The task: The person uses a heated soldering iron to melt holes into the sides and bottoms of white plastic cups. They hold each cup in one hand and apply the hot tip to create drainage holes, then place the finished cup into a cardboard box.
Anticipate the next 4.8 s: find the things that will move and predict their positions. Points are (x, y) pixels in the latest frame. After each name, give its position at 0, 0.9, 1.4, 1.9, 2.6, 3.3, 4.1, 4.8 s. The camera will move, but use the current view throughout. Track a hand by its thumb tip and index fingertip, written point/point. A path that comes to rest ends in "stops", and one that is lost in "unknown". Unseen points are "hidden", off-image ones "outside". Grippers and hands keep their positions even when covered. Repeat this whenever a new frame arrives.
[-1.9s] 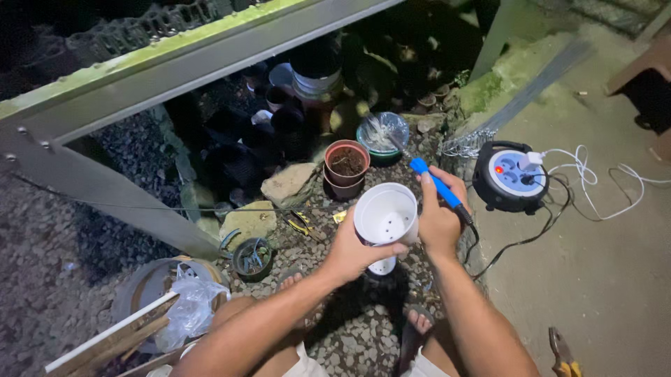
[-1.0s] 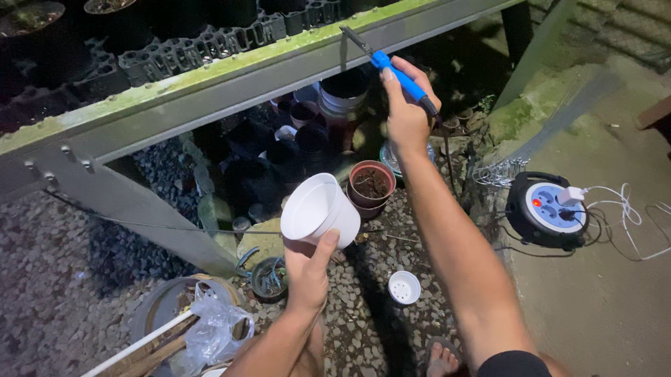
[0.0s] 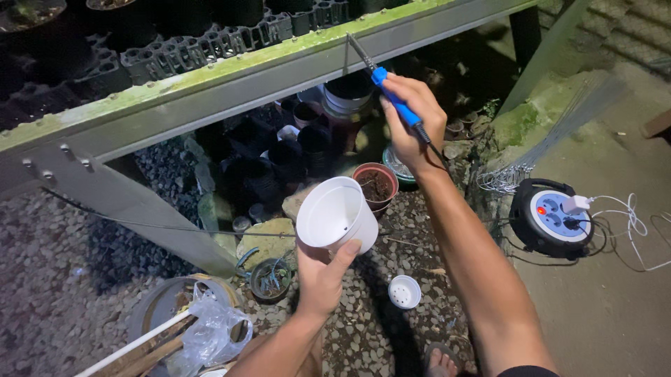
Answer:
white plastic cup: (337, 216) (340, 215) (343, 217) (343, 215) (345, 215) (372, 234) (376, 239) (378, 240)
blue-handled soldering iron: (384, 82) (394, 103) (405, 109) (417, 104) (444, 121) (604, 327) (567, 346) (568, 345)
left hand: (354, 243)/(333, 207) (359, 243)/(332, 207) (362, 243)/(337, 207) (363, 242)/(336, 206) (359, 238)/(334, 203) (360, 251)/(360, 216) (363, 259)/(365, 221) (366, 262)/(365, 219)
right hand: (387, 99)/(387, 81) (395, 107)/(400, 97) (407, 113)/(413, 105) (429, 109)/(428, 105) (449, 135)/(455, 121) (669, 365)/outside (632, 371)/outside (629, 371)/outside

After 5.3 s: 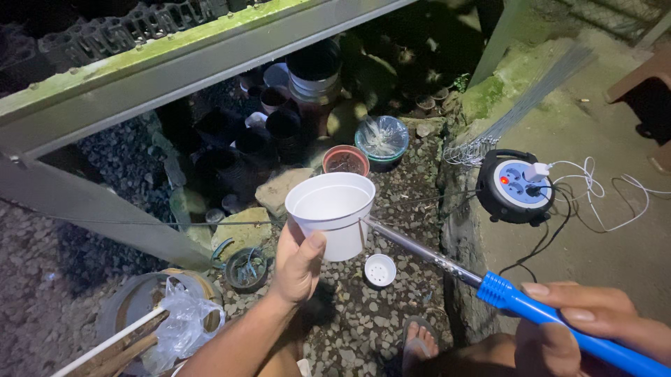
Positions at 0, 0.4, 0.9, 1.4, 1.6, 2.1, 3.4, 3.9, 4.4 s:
white plastic cup: (331, 214) (331, 214) (333, 215) (330, 212) (326, 208) (326, 204) (353, 206) (351, 206) (339, 192)
blue-handled soldering iron: (507, 295) (504, 295) (503, 293) (529, 287) (562, 257) (592, 171) (476, 259) (422, 274) (474, 309)
left hand: (318, 234)/(318, 197) (321, 236)/(321, 197) (325, 237)/(322, 197) (315, 231)/(318, 195) (305, 218)/(317, 190) (301, 204)/(328, 187) (314, 203)/(352, 195) (316, 199)/(355, 195) (293, 194)/(342, 190)
right hand: (555, 311)/(575, 315) (547, 309)/(575, 313) (546, 308)/(579, 311) (582, 289)/(587, 297) (609, 268)/(607, 271) (611, 187)/(626, 186) (500, 297)/(537, 283) (434, 307)/(468, 296) (512, 339)/(547, 327)

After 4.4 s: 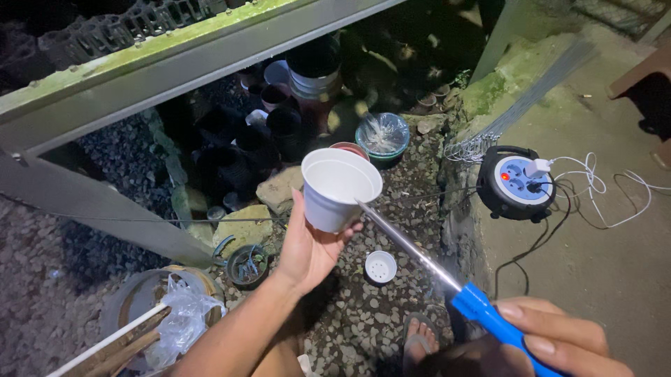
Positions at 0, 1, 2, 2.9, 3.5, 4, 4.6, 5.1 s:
blue-handled soldering iron: (475, 306) (461, 298) (462, 300) (463, 299) (462, 296) (461, 296) (459, 293) (477, 299)
right hand: (513, 336)/(548, 324) (494, 318)/(529, 321) (486, 321)/(526, 327) (484, 322)/(525, 328) (489, 320)/(525, 324) (486, 320)/(524, 324) (479, 322)/(519, 323) (510, 314)/(548, 324)

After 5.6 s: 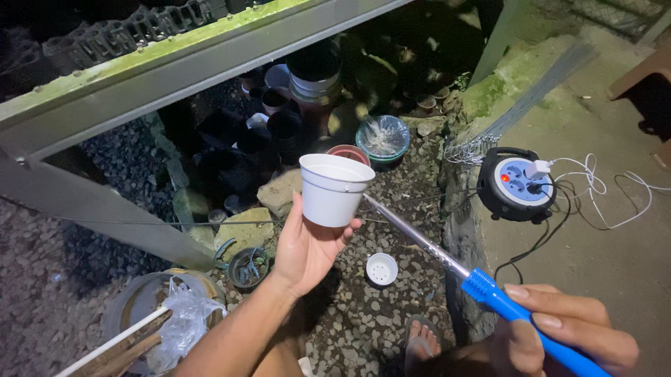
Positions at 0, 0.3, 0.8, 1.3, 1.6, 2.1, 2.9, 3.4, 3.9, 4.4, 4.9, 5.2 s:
white plastic cup: (334, 190) (342, 190) (349, 192) (348, 221) (355, 225) (364, 220) (334, 192) stops
blue-handled soldering iron: (485, 290) (503, 270) (543, 201) (551, 182) (513, 196) (490, 211) (483, 303) (482, 299) (480, 296) stops
left hand: (293, 192)/(342, 188) (331, 216)/(338, 191) (306, 203)/(337, 188) (313, 213)/(351, 206) (321, 217)/(363, 216) (324, 212)/(366, 207) (289, 200)/(348, 194) stops
right hand: (522, 315)/(558, 318) (540, 296)/(573, 297) (585, 217)/(595, 221) (589, 199)/(589, 206) (557, 210)/(554, 217) (537, 217)/(532, 220) (512, 323)/(554, 325) (518, 314)/(557, 326) (520, 312)/(554, 322) (519, 311)/(553, 320) (512, 310)/(547, 320) (513, 308)/(550, 320)

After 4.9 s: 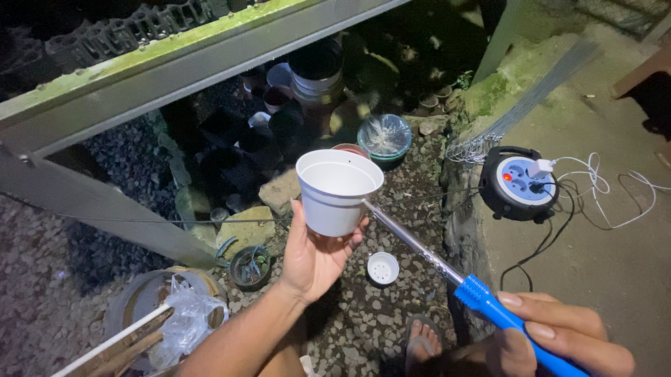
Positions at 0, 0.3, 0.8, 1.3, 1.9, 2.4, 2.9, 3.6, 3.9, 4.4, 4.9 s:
white plastic cup: (338, 192) (338, 192) (336, 194) (339, 191) (328, 187) (331, 188) (331, 187) (332, 187) (332, 187) (322, 190) (301, 164)
blue-handled soldering iron: (478, 296) (478, 295) (516, 305) (515, 277) (486, 270) (491, 260) (502, 260) (491, 258) (499, 254) (551, 197) (516, 167)
left hand: (291, 201)/(347, 195) (291, 201)/(346, 195) (291, 198)/(349, 198) (291, 196)/(352, 195) (286, 199)/(342, 190) (289, 200)/(343, 189) (290, 200)/(343, 188) (290, 201)/(342, 189) (291, 200)/(343, 188) (285, 195)/(341, 196) (285, 185)/(294, 169)
right hand: (514, 313)/(549, 323) (515, 311)/(552, 323) (561, 306)/(578, 320) (555, 291)/(580, 295) (522, 288)/(553, 287) (527, 277)/(549, 281) (541, 282)/(564, 279) (529, 276)/(558, 271) (536, 273)/(562, 272) (568, 218)/(594, 228) (538, 174)/(551, 181)

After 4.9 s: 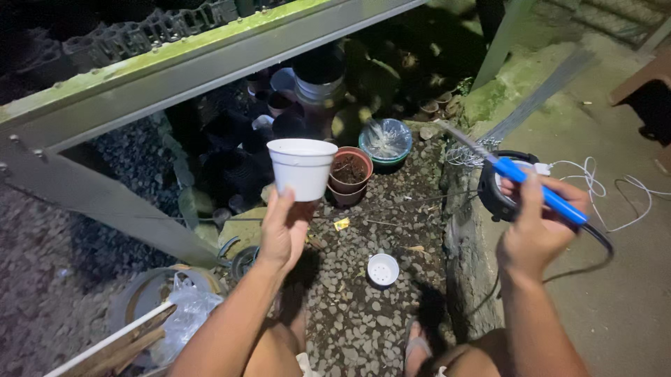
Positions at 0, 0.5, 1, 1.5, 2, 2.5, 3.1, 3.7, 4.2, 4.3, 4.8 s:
white plastic cup: (302, 169) (339, 172) (145, 255) outside outside outside hidden hidden hidden hidden hidden
blue-handled soldering iron: (512, 172) (441, 169) (433, 163) (433, 170) (434, 178) (398, 117) (335, 56) (337, 55) (319, 57) (319, 57) (335, 88)
left hand: (287, 188)/(295, 173) (344, 204)/(314, 168) (186, 284)/(138, 271) outside outside (308, 215)/(289, 192) (343, 188)/(335, 174) (345, 190)/(337, 175) (347, 190)/(338, 176) stops
right hand: (533, 178)/(546, 186) (451, 166)/(464, 167) (441, 184)/(442, 180) (432, 205)/(434, 202) (439, 188)/(440, 185) (408, 121)/(413, 113) (340, 63)/(346, 51) (344, 62)/(350, 54) (323, 69)/(326, 56) (323, 71)/(325, 58) (339, 93)/(345, 85)

